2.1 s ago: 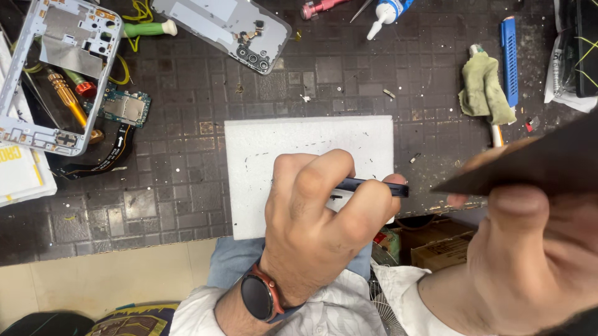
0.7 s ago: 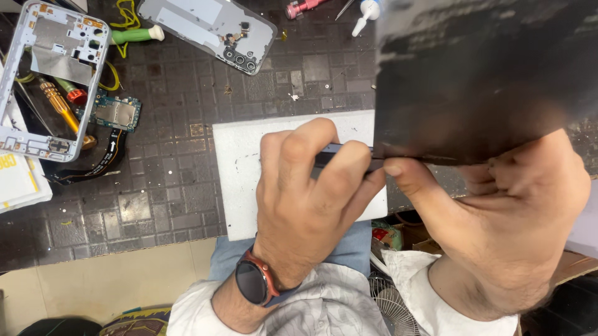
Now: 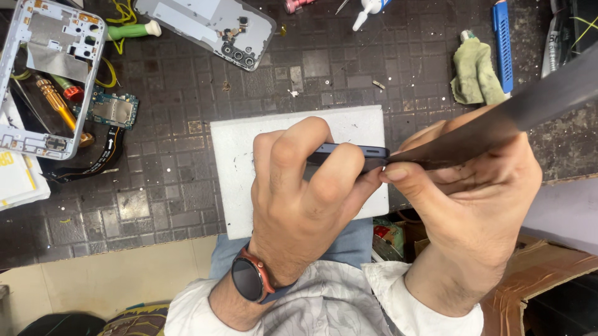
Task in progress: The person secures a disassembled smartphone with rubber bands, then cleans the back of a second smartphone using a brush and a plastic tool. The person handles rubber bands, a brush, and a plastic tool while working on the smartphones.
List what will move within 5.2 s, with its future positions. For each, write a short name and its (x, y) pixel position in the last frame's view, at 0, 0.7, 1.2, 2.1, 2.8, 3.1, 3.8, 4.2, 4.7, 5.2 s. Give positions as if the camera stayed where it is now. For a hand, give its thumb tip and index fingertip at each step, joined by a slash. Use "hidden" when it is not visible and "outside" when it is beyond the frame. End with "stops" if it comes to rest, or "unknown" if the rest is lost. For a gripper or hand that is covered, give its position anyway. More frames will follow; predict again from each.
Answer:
dark blue smartphone: (323, 156) (321, 162) (325, 163) (330, 134) (334, 147) (336, 150) (340, 155) (340, 154) (329, 193) (318, 189)
worn black plastic sheet: (509, 117) (442, 153) (499, 149) (493, 95) (500, 139) (502, 139) (508, 123) (506, 108) (505, 146) (464, 152)
left hand: (372, 166)/(353, 152) (372, 171)/(354, 156) (342, 189)/(272, 123) (342, 159)/(310, 104) (355, 179)/(306, 121) (357, 178)/(307, 116) (360, 182)/(321, 120) (365, 179)/(329, 112) (332, 228)/(345, 137) (327, 221)/(339, 135)
right hand: (392, 164)/(443, 136) (374, 180)/(411, 163) (380, 181)/(401, 170) (374, 144)/(378, 157) (415, 147)/(417, 140) (400, 144)/(416, 150) (385, 155)/(410, 152) (391, 145)/(416, 133) (407, 178)/(420, 167) (381, 178)/(394, 168)

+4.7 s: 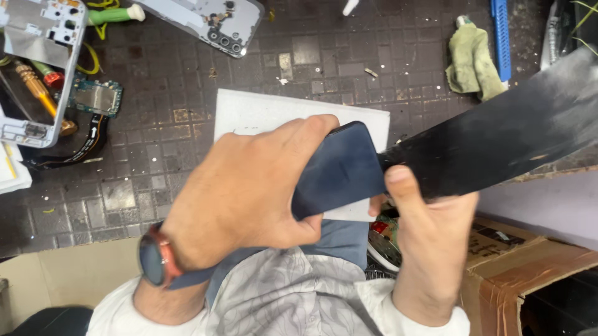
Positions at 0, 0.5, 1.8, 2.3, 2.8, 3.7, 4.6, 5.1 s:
dark blue smartphone: (318, 182) (309, 179) (307, 184) (308, 189) (306, 192) (308, 186) (307, 132) (287, 127)
worn black plastic sheet: (500, 131) (459, 141) (456, 101) (433, 85) (408, 79) (338, 86) (471, 133) (451, 135)
left hand: (321, 218)/(333, 123) (318, 212)/(330, 123) (316, 222)/(339, 135) (317, 227)/(339, 142) (314, 226)/(339, 144) (315, 218)/(322, 145) (225, 139)/(239, 118) (274, 112)/(261, 91)
right hand: (398, 166)/(412, 154) (375, 169)/(388, 159) (374, 157)/(374, 165) (368, 142)/(368, 153) (367, 152)/(369, 147) (340, 158)/(356, 148) (371, 171)/(370, 161) (346, 170)/(347, 157)

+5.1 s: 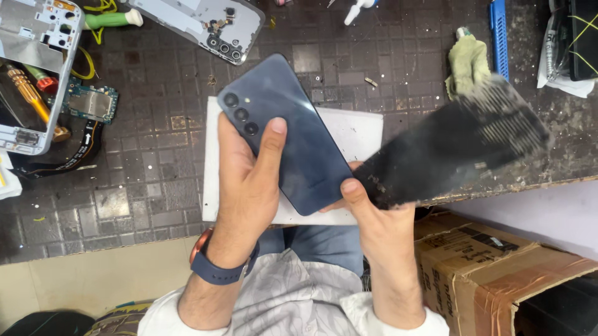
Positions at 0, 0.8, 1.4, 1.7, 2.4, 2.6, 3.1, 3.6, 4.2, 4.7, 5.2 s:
dark blue smartphone: (288, 136) (283, 148) (279, 143) (284, 147) (279, 143) (290, 151) (284, 145) (290, 149) (295, 152) (293, 165) (292, 170)
worn black plastic sheet: (453, 147) (431, 167) (419, 156) (422, 140) (416, 157) (423, 148) (424, 126) (436, 119) (447, 110) (448, 116) (437, 112)
left hand: (275, 121)/(263, 99) (296, 122)/(277, 98) (298, 124)/(276, 102) (311, 131)/(292, 108) (296, 121)/(279, 97) (318, 137)/(295, 109) (310, 131)/(288, 104) (318, 138)/(297, 108) (325, 142)/(303, 115) (315, 145)/(305, 126) (312, 145)/(276, 101)
right hand: (347, 180)/(347, 166) (345, 205)/(343, 218) (343, 194)/(340, 208) (343, 186)/(339, 202) (341, 206)/(341, 219) (342, 191)/(340, 205) (344, 179)/(338, 192) (345, 168)/(339, 183) (350, 155)/(345, 169) (348, 162)/(343, 176) (345, 163)/(338, 174)

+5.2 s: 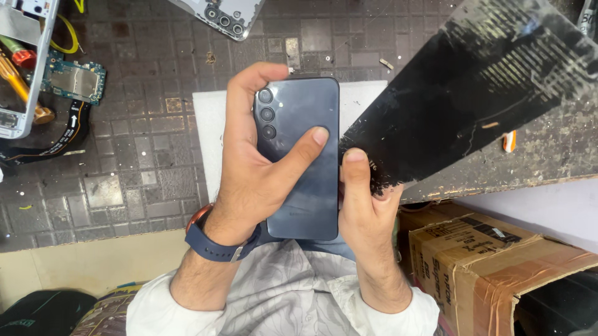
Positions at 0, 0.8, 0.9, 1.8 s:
worn black plastic sheet: (462, 98) (452, 87) (456, 89) (443, 87)
right hand: (356, 152)/(348, 163) (363, 144)/(353, 161) (364, 144)/(354, 161) (358, 156)/(356, 143)

